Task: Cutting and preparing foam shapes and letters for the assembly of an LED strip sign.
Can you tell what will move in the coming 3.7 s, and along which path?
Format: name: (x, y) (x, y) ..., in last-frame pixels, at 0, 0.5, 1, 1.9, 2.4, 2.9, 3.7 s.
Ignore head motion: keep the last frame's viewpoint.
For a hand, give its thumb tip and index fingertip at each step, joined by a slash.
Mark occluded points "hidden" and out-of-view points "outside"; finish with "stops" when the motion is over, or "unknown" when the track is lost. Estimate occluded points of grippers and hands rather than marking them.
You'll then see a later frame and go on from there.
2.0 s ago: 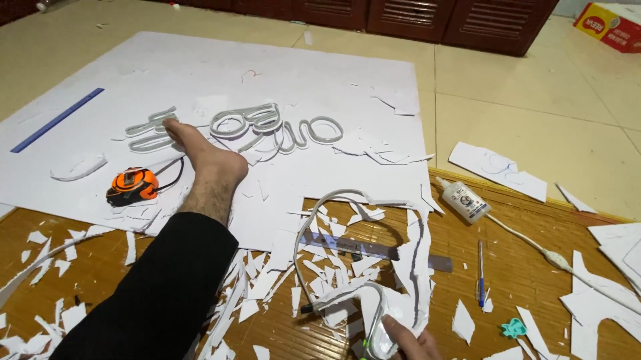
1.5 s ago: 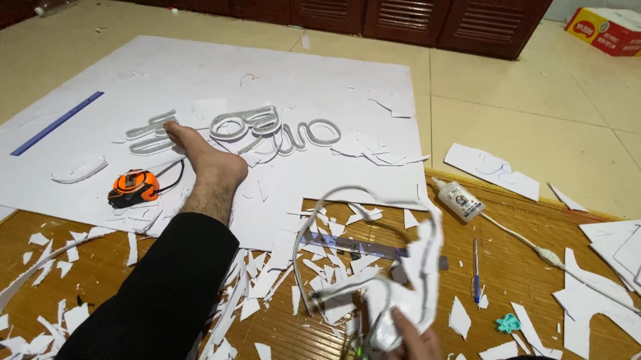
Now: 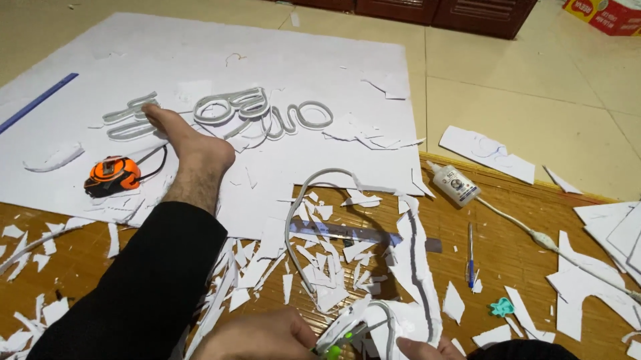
green-handled scissors: (346, 338) (346, 341) (349, 340) (344, 338) (342, 344) (345, 344) (352, 351)

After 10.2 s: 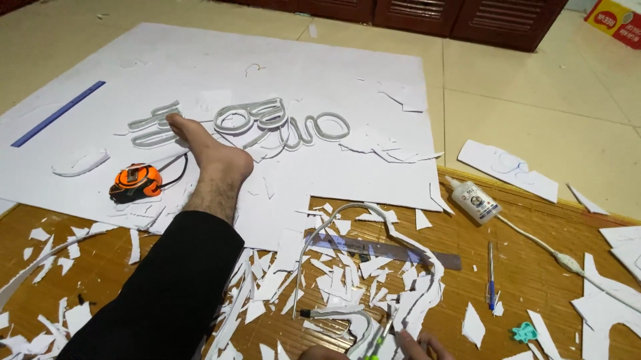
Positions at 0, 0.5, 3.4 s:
left hand: (207, 112)/(184, 129) (174, 122)/(188, 132) (169, 127)/(183, 133)

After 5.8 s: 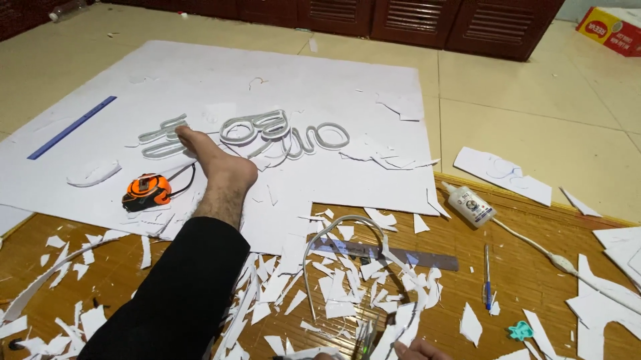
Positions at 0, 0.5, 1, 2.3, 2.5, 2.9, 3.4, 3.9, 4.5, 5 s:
green-handled scissors: (363, 345) hidden hidden hidden outside stops
left hand: (193, 133)/(190, 142) (178, 141)/(192, 145) (189, 136)/(194, 146) (189, 136)/(193, 145) (197, 134)/(194, 145) (189, 136)/(194, 145) (179, 140)/(194, 145) (180, 139)/(191, 147) (213, 127)/(189, 137) (195, 130)/(188, 144)

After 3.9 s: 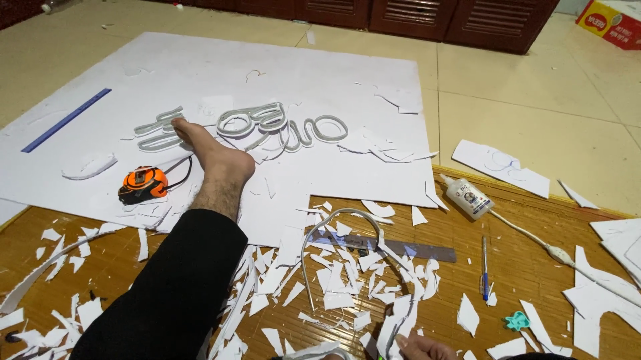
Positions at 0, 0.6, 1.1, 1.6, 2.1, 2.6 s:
left hand: (177, 128)/(188, 136) (210, 115)/(186, 126) (192, 118)/(184, 132) (178, 125)/(190, 135) (190, 122)/(189, 137) (177, 128)/(192, 136)

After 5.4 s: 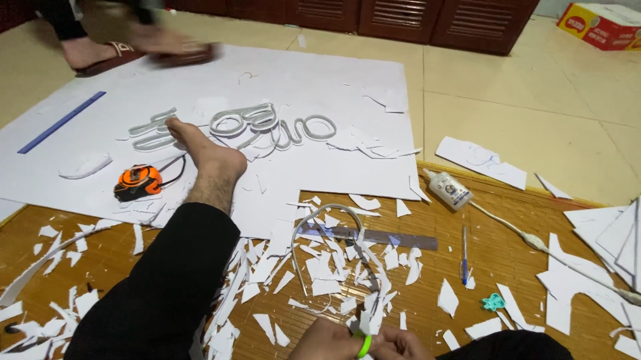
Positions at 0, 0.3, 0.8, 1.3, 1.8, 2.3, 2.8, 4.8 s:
curved LED strip on white foam backing: (381, 292) (379, 292) (379, 292) (380, 287) (378, 285) (386, 286) (400, 289) hidden
green-handled scissors: (363, 335) (364, 333) (364, 335) (365, 326) (368, 322) (361, 317) (306, 281) (307, 282)
left hand: (166, 131)/(180, 133) (169, 129)/(184, 135) (199, 115)/(182, 130) (208, 117)/(181, 129) (193, 115)/(181, 133) (198, 117)/(181, 131) (178, 125)/(178, 133) (166, 124)/(179, 131)
right hand: (372, 348)/(366, 347) (373, 351)/(368, 345) (372, 346)/(365, 349) (373, 339)/(369, 347) (378, 342)/(380, 337) (375, 341)/(383, 350) (383, 324)/(389, 342) unknown

